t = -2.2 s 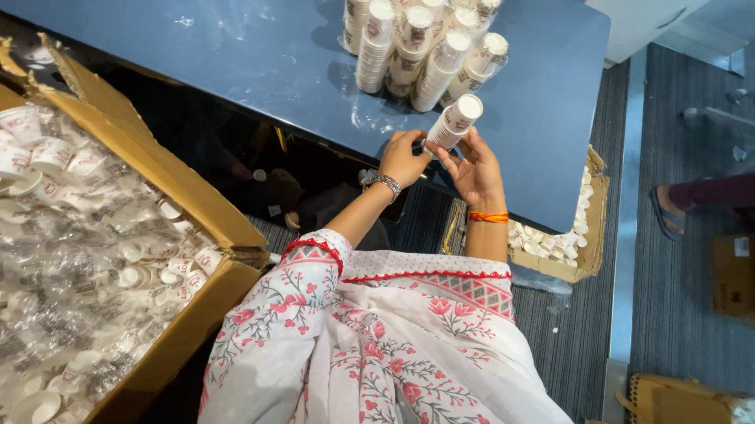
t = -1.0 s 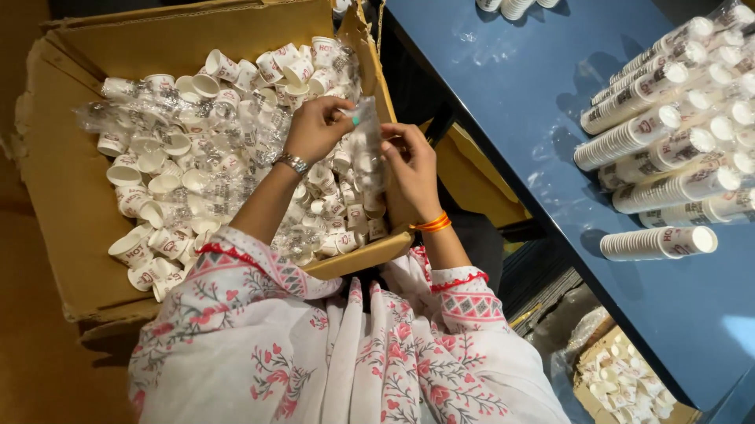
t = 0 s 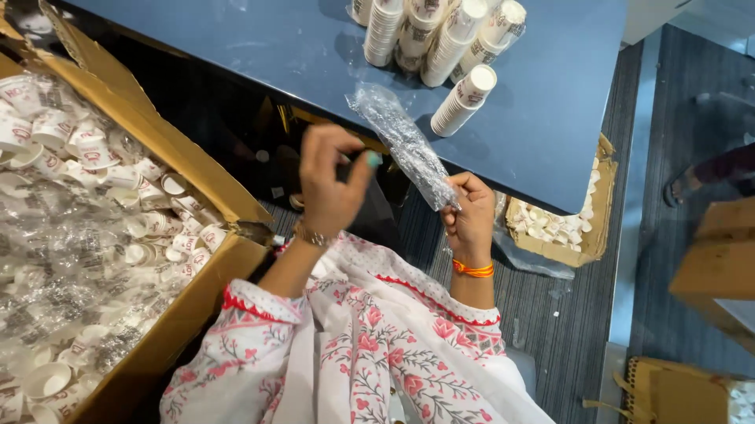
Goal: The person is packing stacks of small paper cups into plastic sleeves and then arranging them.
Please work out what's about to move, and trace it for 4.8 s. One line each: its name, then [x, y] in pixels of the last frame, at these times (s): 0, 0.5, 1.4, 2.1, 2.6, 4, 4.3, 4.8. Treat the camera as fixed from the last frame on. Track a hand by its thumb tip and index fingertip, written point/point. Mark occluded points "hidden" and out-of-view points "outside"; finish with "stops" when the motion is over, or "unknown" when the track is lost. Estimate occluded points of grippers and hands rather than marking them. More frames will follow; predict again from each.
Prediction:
stack of white paper cups: [462, 100] [462, 100] [462, 100] [462, 100] [462, 100] [462, 100] [462, 100] [479, 109]
clear plastic sleeve: [403, 144] [384, 143] [409, 187] [406, 188] [389, 148] [465, 181] [521, 65] [481, 94]
left hand: [374, 152]/[354, 146] [382, 180]/[380, 177] [397, 199]/[404, 188] [386, 168]/[381, 161] [344, 142]/[345, 146] [473, 128]/[478, 131] [475, 70]/[477, 63] [460, 105]/[467, 83]
right hand: [448, 180]/[445, 186] [429, 188]/[434, 182] [424, 190]/[425, 192] [474, 171]/[453, 177] [475, 164]/[465, 162] [504, 143]/[497, 133] [516, 90]/[511, 83] [496, 106]/[493, 95]

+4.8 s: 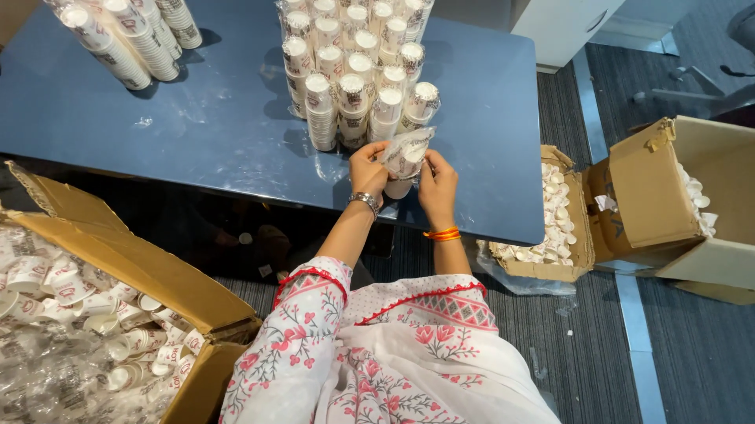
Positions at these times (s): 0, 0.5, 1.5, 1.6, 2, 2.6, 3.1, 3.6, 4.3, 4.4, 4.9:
stack of white paper cups: [405, 168] [409, 173] [364, 277] [371, 259] [368, 256] [351, 258] [364, 263] [390, 228] [415, 147] [413, 127] [391, 109]
clear plastic sleeve: [407, 152] [414, 165] [362, 284] [369, 265] [367, 260] [348, 263] [363, 268] [396, 228] [418, 144] [416, 124] [393, 107]
left hand: [392, 165]/[394, 145] [386, 174]/[388, 170] [379, 198]/[381, 213] [379, 205]/[373, 215] [371, 209]/[363, 216] [353, 207]/[336, 185] [379, 223]/[369, 211] [352, 204]/[369, 209] [361, 220]/[354, 209] [357, 221]/[353, 212] [275, 247]/[274, 232]
right hand: [422, 160]/[417, 152] [412, 188]/[414, 184] [389, 206]/[387, 200] [393, 199]/[390, 193] [383, 209]/[385, 192] [367, 218]/[374, 202] [377, 209]/[379, 192] [364, 240]/[374, 203] [395, 165]/[415, 153] [397, 149]/[412, 136] [391, 173]/[411, 154]

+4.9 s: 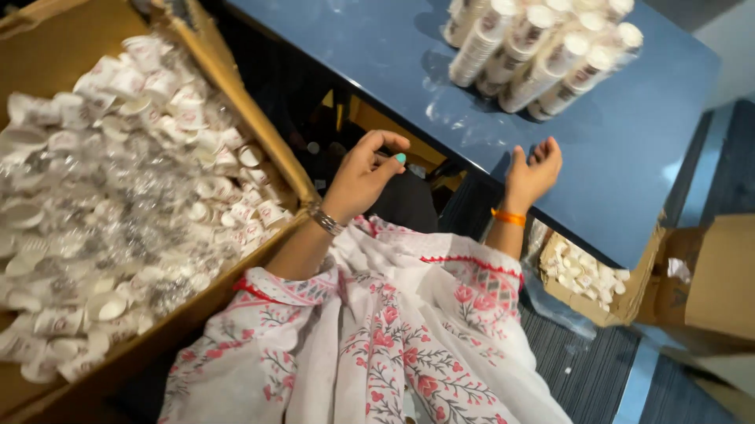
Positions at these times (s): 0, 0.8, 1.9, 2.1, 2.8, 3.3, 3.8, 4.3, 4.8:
stack of white paper cups: hidden hidden [234, 154] [220, 160] [222, 135] [224, 155] [217, 154] [217, 144] [214, 152]
left hand: [398, 161]/[403, 146] [273, 170]/[272, 147] [214, 123]/[224, 124] [264, 164]/[258, 152] [210, 143]/[203, 132] [224, 152]/[219, 127] [222, 177]/[225, 164] [201, 129]/[199, 128] [237, 157]/[236, 152]
right hand: [517, 148]/[548, 139] [264, 164]/[255, 152] [240, 170]/[239, 139] [232, 171]/[212, 141] [228, 152]/[228, 132] [216, 177]/[210, 137] [221, 176]/[198, 131] [219, 166]/[203, 120] [213, 170]/[198, 124]

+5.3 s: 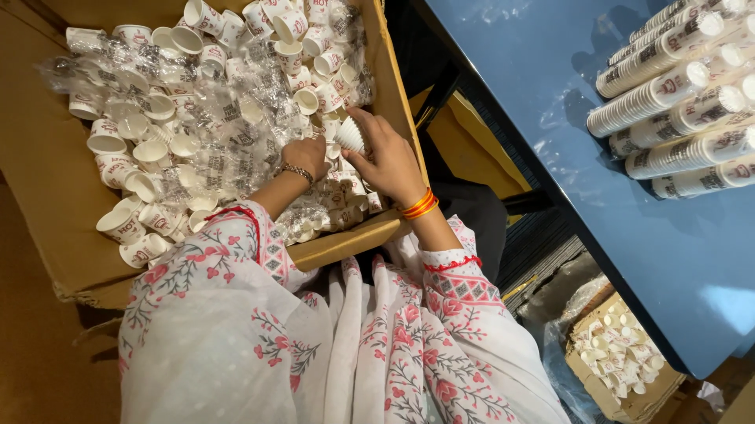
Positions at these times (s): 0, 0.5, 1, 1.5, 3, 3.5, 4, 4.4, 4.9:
small white paper cup: hidden [338, 97] [342, 115] hidden hidden hidden hidden hidden hidden
left hand: [328, 168]/[317, 152] [330, 101]/[325, 69] [347, 130]/[346, 108] [284, 127]/[275, 104] [305, 141]/[305, 133] [319, 116]/[324, 113] [315, 119]/[318, 108] [348, 118]/[356, 113] [301, 134]/[296, 121]
right hand: [344, 153]/[350, 108] [349, 149]/[362, 104] [341, 156]/[355, 98] [347, 159]/[353, 112] [348, 161]/[355, 107] [347, 165]/[352, 110] [353, 167]/[355, 107] [350, 166]/[362, 98] [351, 171]/[353, 106]

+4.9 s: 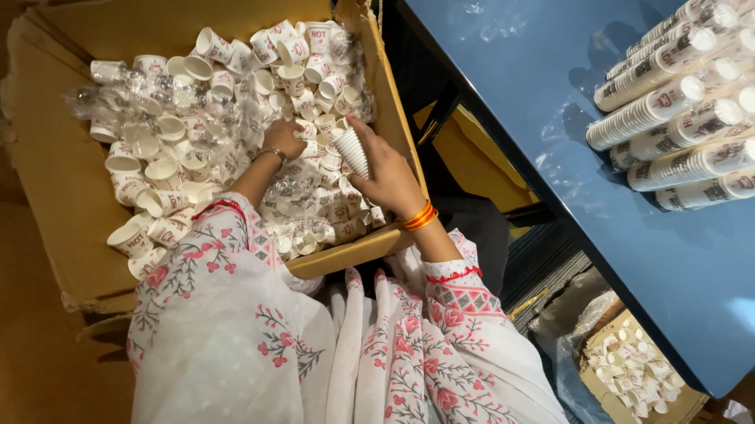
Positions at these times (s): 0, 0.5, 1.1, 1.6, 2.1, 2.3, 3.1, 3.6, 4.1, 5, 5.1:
stack of white paper cups: [353, 152] [355, 145] [348, 155] [341, 162] [342, 159] [344, 158] [343, 158] [631, 183] [639, 189] stops
small white paper cup: [306, 146] [331, 103] hidden hidden hidden hidden hidden hidden hidden hidden hidden
small white paper cup: hidden hidden hidden hidden hidden hidden hidden [344, 196] [336, 147] [329, 178] [334, 167]
left hand: [305, 144]/[300, 131] [314, 104]/[313, 83] [320, 127]/[322, 123] [312, 141]/[311, 142] [323, 136]/[322, 134] [334, 144]/[340, 150] [336, 140]/[346, 159] [332, 205]/[342, 181] [340, 158]/[336, 144] [335, 159]/[320, 137] [338, 159]/[327, 137]
right hand: [352, 179]/[352, 117] [353, 174]/[355, 110] [347, 181]/[349, 120] [346, 190]/[340, 132] [345, 190]/[349, 124] [338, 177]/[353, 124] [342, 190]/[353, 139] [585, 182]/[625, 175] [526, 191]/[532, 188] [332, 185]/[330, 163] [333, 179]/[334, 156]

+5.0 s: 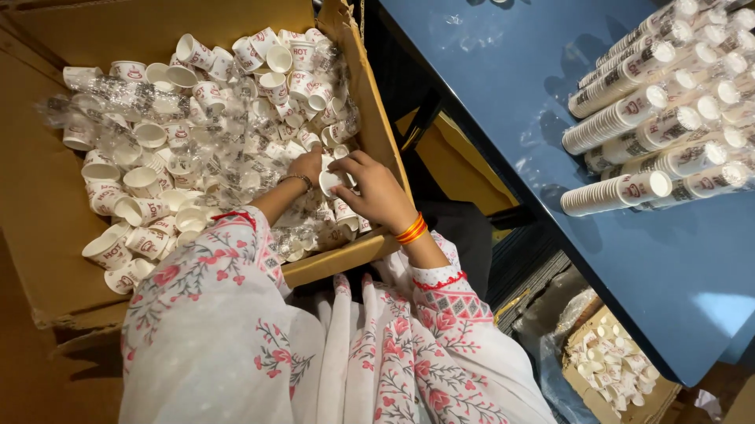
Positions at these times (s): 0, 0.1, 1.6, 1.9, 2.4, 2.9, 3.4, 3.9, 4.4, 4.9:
stack of white paper cups: [615, 193] [615, 193] [627, 205] [625, 197] [612, 204] stops
small white paper cup: [334, 183] [340, 172] [686, 207] [662, 189] [645, 196] stops
clear plastic sleeve: hidden hidden hidden hidden hidden hidden hidden [355, 108] [385, 117] [487, 228]
left hand: [330, 170]/[315, 149] [333, 170]/[323, 149] [401, 171]/[409, 150] [402, 172]/[412, 151] [308, 141]/[312, 132] [273, 133]/[272, 127] [304, 168]/[309, 166] [329, 116]/[334, 109] [353, 116]/[358, 117] [461, 222]/[468, 218]
right hand: [333, 192]/[331, 171] [334, 186]/[335, 165] [645, 196]/[668, 194] [611, 187]/[642, 181] [340, 212]/[332, 204] [348, 193]/[346, 182] [359, 187]/[355, 180] [356, 192]/[353, 185] [304, 267]/[301, 248] [375, 352]/[370, 334]

